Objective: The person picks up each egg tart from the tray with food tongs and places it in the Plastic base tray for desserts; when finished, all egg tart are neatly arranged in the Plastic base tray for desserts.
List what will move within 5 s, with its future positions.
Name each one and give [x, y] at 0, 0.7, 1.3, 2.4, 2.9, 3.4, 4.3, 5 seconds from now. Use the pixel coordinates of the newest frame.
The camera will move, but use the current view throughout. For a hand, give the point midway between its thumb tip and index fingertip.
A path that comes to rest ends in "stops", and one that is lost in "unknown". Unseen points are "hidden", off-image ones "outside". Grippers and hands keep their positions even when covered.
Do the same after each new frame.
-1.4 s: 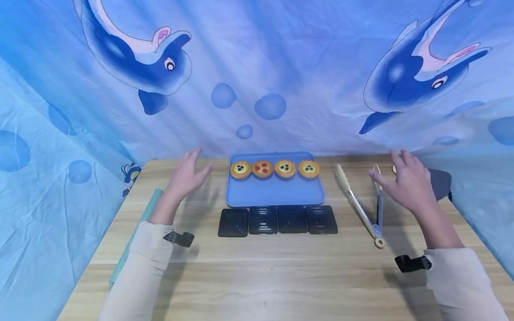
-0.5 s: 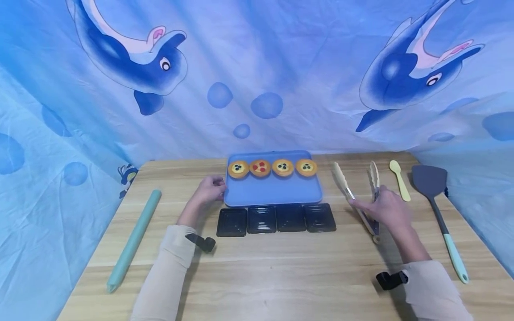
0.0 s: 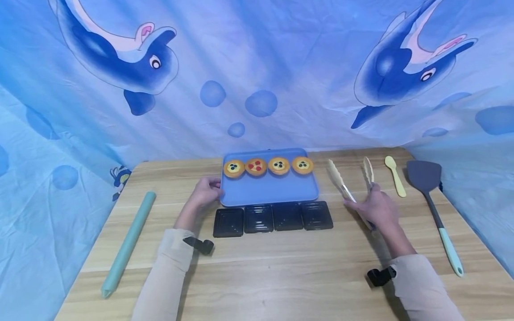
metal food tongs with cream tips: [358, 195] [361, 182] [344, 168] [331, 168] [334, 159] [343, 161] [355, 201] [353, 209]
egg tart with dark berries: [302, 165] [302, 165] [302, 165] [302, 164] [304, 156] [308, 159] [318, 202] [317, 211]
right hand: [357, 197] [360, 190] [345, 171] [334, 169] [338, 161] [347, 163] [361, 203] [359, 211]

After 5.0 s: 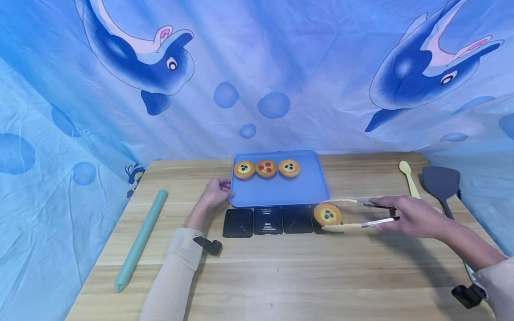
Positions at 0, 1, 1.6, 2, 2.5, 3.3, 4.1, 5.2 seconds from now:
metal food tongs with cream tips: [365, 214] [363, 194] [333, 170] [322, 167] [318, 169] [314, 169] [326, 150] [331, 191]
egg tart with dark berries: [289, 168] [289, 168] [289, 168] [289, 168] [289, 168] [288, 168] [296, 149] [296, 194]
right hand: [371, 216] [369, 196] [337, 169] [324, 166] [320, 169] [316, 168] [328, 151] [339, 194]

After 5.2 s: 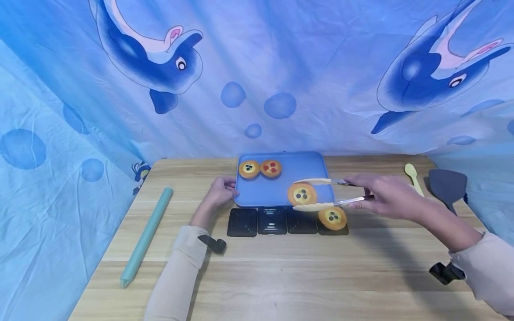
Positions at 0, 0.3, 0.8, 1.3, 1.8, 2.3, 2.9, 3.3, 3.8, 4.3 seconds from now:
metal food tongs with cream tips: [337, 193] [336, 202] [334, 209] [333, 210] [334, 209] [334, 202] [326, 181] [315, 170] [302, 164] [298, 165]
egg tart with dark berries: [302, 194] [300, 205] [301, 214] stops
right hand: [345, 196] [340, 205] [338, 210] [337, 210] [340, 210] [342, 203] [331, 184] [318, 169] [303, 163] [299, 165]

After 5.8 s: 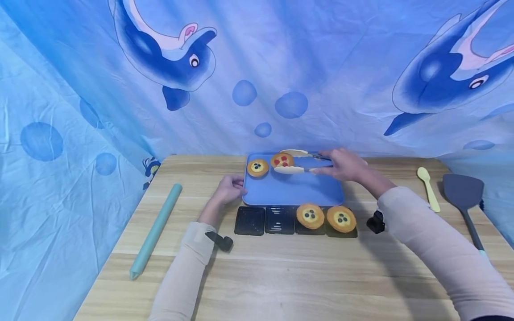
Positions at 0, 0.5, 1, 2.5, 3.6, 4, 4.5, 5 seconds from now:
metal food tongs with cream tips: [311, 163] [317, 163] [319, 174] [311, 210] [311, 207] [309, 192] [294, 166] [284, 166]
egg tart with red berries: [282, 161] [285, 162] [284, 176] [279, 215] stops
right hand: [313, 162] [319, 163] [324, 175] [317, 209] [316, 207] [315, 192] [297, 165] [286, 166]

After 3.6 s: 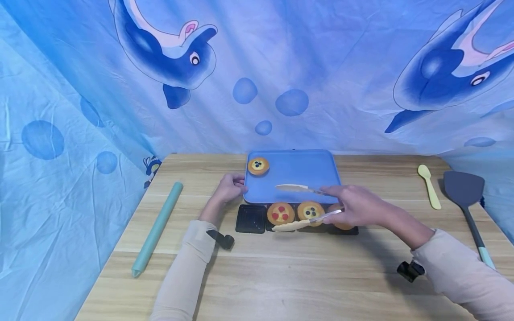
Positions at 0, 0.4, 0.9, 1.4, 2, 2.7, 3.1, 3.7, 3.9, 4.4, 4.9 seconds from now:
metal food tongs with cream tips: [312, 205] [310, 189] [295, 164] [285, 164] [283, 168] [284, 163] [289, 167] [288, 177] [286, 181] [284, 192] [281, 205]
egg tart with blueberries: [259, 166] [259, 166] [259, 166] [259, 166] [259, 166] [259, 162] [264, 166] [259, 178] [256, 183] [253, 195] [251, 210]
right hand: [317, 205] [316, 190] [298, 163] [286, 164] [280, 168] [283, 164] [289, 166] [289, 176] [287, 181] [286, 192] [283, 206]

